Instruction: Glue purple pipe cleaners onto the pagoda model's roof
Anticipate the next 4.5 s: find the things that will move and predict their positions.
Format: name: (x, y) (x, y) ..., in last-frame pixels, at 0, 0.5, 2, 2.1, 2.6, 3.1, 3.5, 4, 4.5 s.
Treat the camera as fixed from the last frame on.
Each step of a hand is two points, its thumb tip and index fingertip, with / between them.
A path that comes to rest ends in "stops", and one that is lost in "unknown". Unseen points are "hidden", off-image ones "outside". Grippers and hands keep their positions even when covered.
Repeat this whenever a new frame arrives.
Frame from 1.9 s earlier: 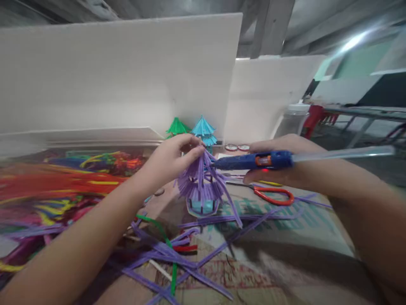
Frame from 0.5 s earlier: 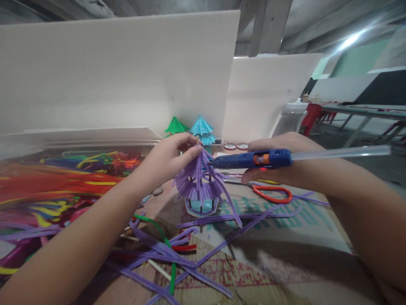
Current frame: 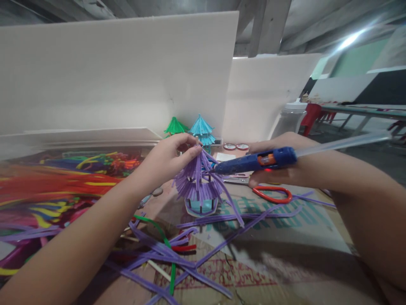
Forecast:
blue hot glue gun: (260, 161) hidden (237, 146) stops
purple pipe cleaner strip: (233, 204) (233, 204) (215, 211) (215, 211) (215, 211) (214, 212) (216, 212) (211, 212) (222, 210)
left hand: (202, 147)/(200, 150) (202, 147)/(200, 149) (205, 167)/(214, 132) (205, 167)/(214, 132) (205, 167)/(214, 132) (208, 167)/(215, 133) (211, 174)/(214, 131) (200, 146)/(202, 142) (200, 144)/(199, 148)

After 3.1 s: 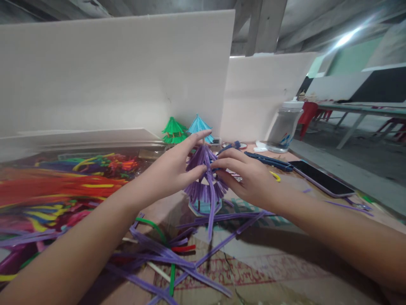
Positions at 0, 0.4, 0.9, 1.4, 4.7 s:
purple pipe cleaner strip: (212, 212) (214, 212) (209, 212) (220, 210) (217, 203)
left hand: (206, 166)/(213, 133) (209, 174)/(212, 131) (198, 146)/(200, 142) (197, 144)/(196, 147) (196, 144)/(198, 147)
right hand: (219, 172)/(210, 169) (220, 171)/(216, 170) (210, 176)/(217, 189) (202, 187)/(211, 190) (246, 156)/(238, 159)

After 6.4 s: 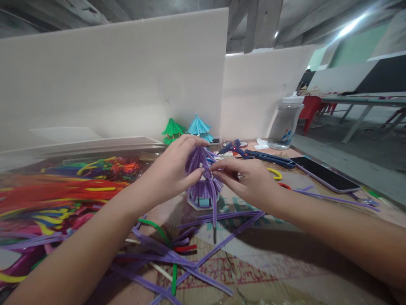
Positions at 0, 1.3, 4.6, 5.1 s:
purple pagoda model: (202, 179) (200, 179) (207, 167) (206, 169)
red-handled scissors: (284, 186) hidden (275, 181) (274, 181)
purple pipe cleaner strip: (214, 206) (224, 204) (221, 195) (220, 197)
left hand: (200, 168)/(210, 148) (201, 164)/(204, 148) (195, 192)/(195, 178) (194, 193)/(194, 185)
right hand: (214, 173)/(208, 173) (209, 176)/(212, 188) (270, 192)/(261, 187) (274, 192)/(260, 190)

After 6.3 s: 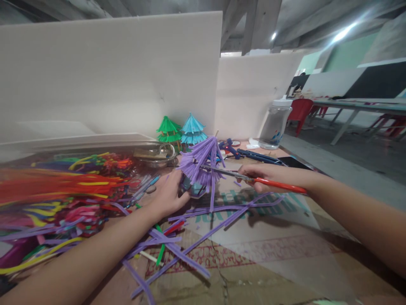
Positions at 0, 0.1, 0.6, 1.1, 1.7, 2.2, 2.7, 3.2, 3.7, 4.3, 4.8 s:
purple pagoda model: (200, 166) (200, 166) (201, 166) (201, 167) (203, 165) (188, 162) (189, 159) (189, 160) (189, 161) stops
red-handled scissors: (252, 179) (252, 179) (251, 178) (250, 178) (248, 179) (250, 185) (243, 190) (235, 195) stops
purple pipe cleaner strip: (213, 194) (212, 194) (212, 194) (213, 195) (189, 216) (189, 216) (189, 216) (187, 214) (194, 194) (201, 148) (212, 159)
left hand: (187, 189)/(185, 184) (187, 190)/(185, 184) (187, 190)/(186, 183) (188, 191)/(185, 185) (190, 190)/(187, 184) (188, 184)/(183, 178) (189, 184)/(184, 181) (189, 184)/(185, 180) (192, 184)/(188, 179) (186, 179)/(184, 171) (186, 180)/(183, 170)

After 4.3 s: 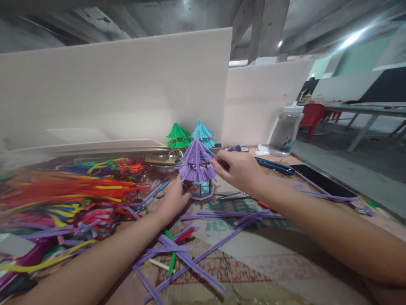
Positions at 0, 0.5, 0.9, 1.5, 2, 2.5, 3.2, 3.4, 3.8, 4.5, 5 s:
purple pagoda model: (197, 168) (196, 168) (197, 170) (204, 172) stops
purple pipe cleaner strip: (211, 155) (221, 166) hidden hidden hidden hidden hidden hidden hidden hidden hidden
left hand: (196, 185)/(193, 177) (195, 187)/(192, 176) (196, 188)/(193, 180) (202, 194)/(198, 185) (202, 195)/(197, 184) (202, 196)/(198, 184) (203, 197)/(195, 189) (204, 197)/(199, 185) (203, 197)/(200, 182) (203, 196)/(199, 187) (203, 196)/(199, 185)
right hand: (213, 162)/(218, 168) (227, 172)/(230, 180) (237, 186)/(240, 191) (216, 167)/(221, 173) (217, 169)/(220, 175) (217, 168)/(221, 173) (217, 164)/(222, 171) (216, 167)/(225, 174) (215, 173)/(221, 184) (215, 177)/(219, 186) (214, 185)/(219, 190)

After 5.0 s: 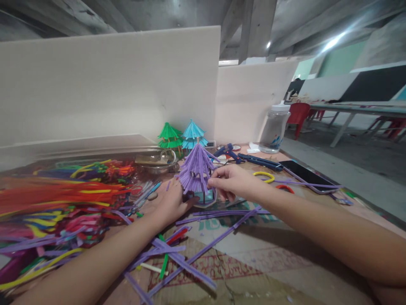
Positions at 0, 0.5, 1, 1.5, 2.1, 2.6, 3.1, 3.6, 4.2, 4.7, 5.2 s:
right hand: (206, 183)/(211, 188) (208, 189)/(213, 195) (211, 182)/(216, 189) (209, 179)/(216, 189) (208, 176)/(212, 186) (208, 172)/(210, 182) (208, 173)/(214, 181) (206, 174)/(212, 181) (204, 179)/(211, 188) (224, 215)/(230, 220) (235, 160)/(237, 153)

